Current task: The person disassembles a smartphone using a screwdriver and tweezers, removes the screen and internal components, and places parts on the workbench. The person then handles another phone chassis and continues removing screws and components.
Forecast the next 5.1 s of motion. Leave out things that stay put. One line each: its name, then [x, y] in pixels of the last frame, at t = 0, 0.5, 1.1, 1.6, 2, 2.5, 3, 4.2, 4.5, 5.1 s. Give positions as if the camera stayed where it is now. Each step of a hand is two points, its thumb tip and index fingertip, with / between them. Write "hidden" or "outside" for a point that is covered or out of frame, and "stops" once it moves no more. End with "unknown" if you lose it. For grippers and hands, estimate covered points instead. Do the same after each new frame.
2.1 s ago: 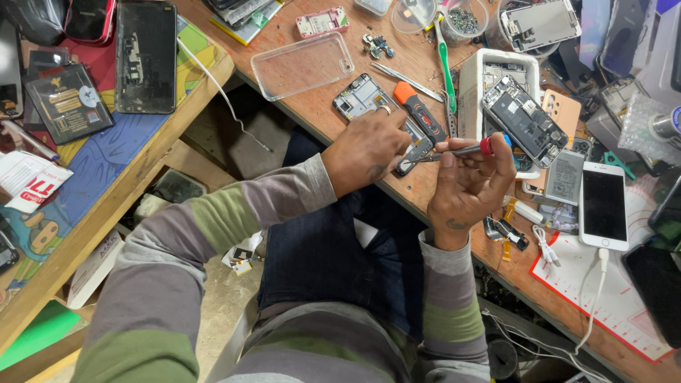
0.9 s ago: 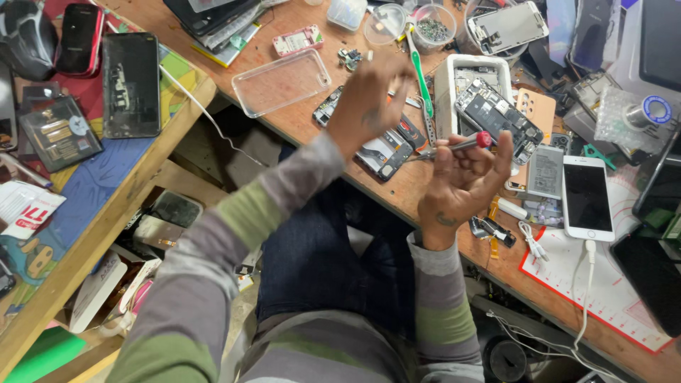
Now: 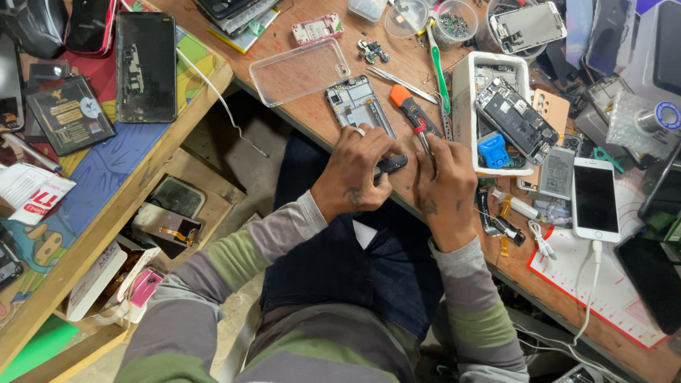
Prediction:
opened smartphone chassis: [366, 123] [370, 125] [368, 124] [369, 127] [371, 129] [372, 129] [374, 129] stops
left hand: [382, 175]/[397, 154] [394, 178]/[405, 141] [396, 178]/[402, 144] [395, 180]/[400, 150] [396, 181]/[398, 154] [392, 181]/[398, 154] [397, 182]/[399, 154] [390, 185]/[401, 146] [393, 186]/[401, 147] [395, 190]/[403, 149]
right hand: [423, 152]/[429, 133] [405, 169]/[413, 148] [397, 169]/[414, 147] [399, 173]/[407, 151] [399, 176]/[408, 154] [398, 180]/[408, 158] [399, 180]/[413, 159] [400, 184]/[413, 162] [401, 188]/[412, 167] [404, 187]/[416, 168]

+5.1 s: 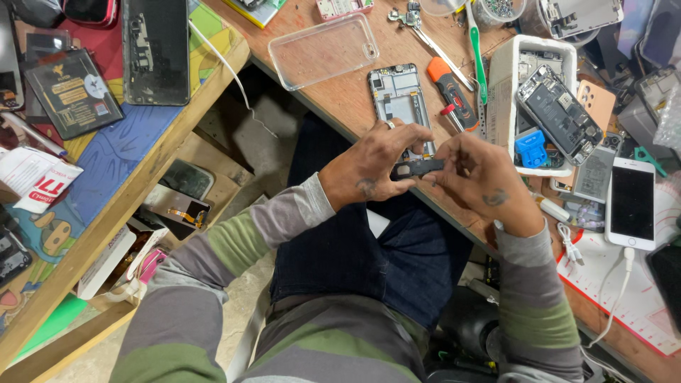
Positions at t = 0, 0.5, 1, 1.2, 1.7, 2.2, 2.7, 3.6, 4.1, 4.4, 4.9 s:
black loudspeaker module: [419, 167] [450, 153] [448, 162] [429, 164] [326, 100] [236, 171] hidden hidden hidden hidden hidden
small green circuit board: hidden [414, 167] [414, 167] [414, 167] [414, 167] [414, 167] [414, 167] [414, 167] [414, 167] [419, 169] [433, 160]
left hand: [417, 182]/[429, 139] [417, 184]/[429, 141] [430, 178]/[430, 143] [414, 171]/[410, 146] [326, 112]/[311, 104] [228, 180]/[219, 173] [149, 175]/[137, 168] [113, 198]/[107, 196] [286, 185]/[281, 178] [424, 184]/[423, 163] [430, 166]/[424, 160]
right hand: [427, 180]/[442, 160] [467, 163]/[478, 161] [466, 172]/[473, 175] [449, 174]/[465, 165] [433, 180]/[445, 168] [436, 173]/[443, 170] [441, 175]/[447, 170] [441, 175]/[451, 169] [440, 172]/[444, 163] [431, 173]/[442, 157] [446, 165]/[453, 153]

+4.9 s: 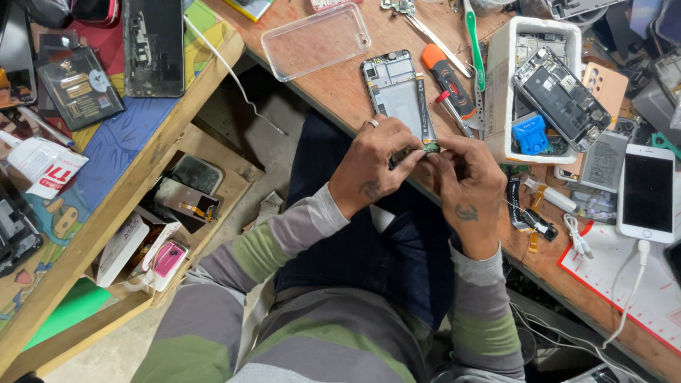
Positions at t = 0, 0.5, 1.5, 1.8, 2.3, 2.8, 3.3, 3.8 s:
opened smartphone chassis: [400, 104] [398, 108] [403, 106] [393, 114] [393, 114] [393, 114] [393, 114] [399, 120]
black flex ribbon cable: [424, 107] [424, 107] [438, 110] [401, 100] [149, 232] hidden hidden hidden
small green circuit board: [427, 149] [432, 151] [436, 151] [432, 153] [423, 150] [421, 152] [412, 158] [442, 155]
left hand: [421, 154]/[416, 149] [423, 154]/[426, 144] [428, 144]/[429, 135] [368, 118]/[367, 111] [118, 264]/[117, 263] [75, 282]/[81, 283] [193, 244]/[191, 237] [424, 172]/[425, 139]
right hand: [437, 153]/[444, 141] [443, 156]/[449, 146] [442, 155]/[449, 148] [441, 156]/[449, 149] [426, 158]/[432, 152] [422, 161]/[429, 156] [416, 163]/[425, 156] [450, 157]/[453, 154]

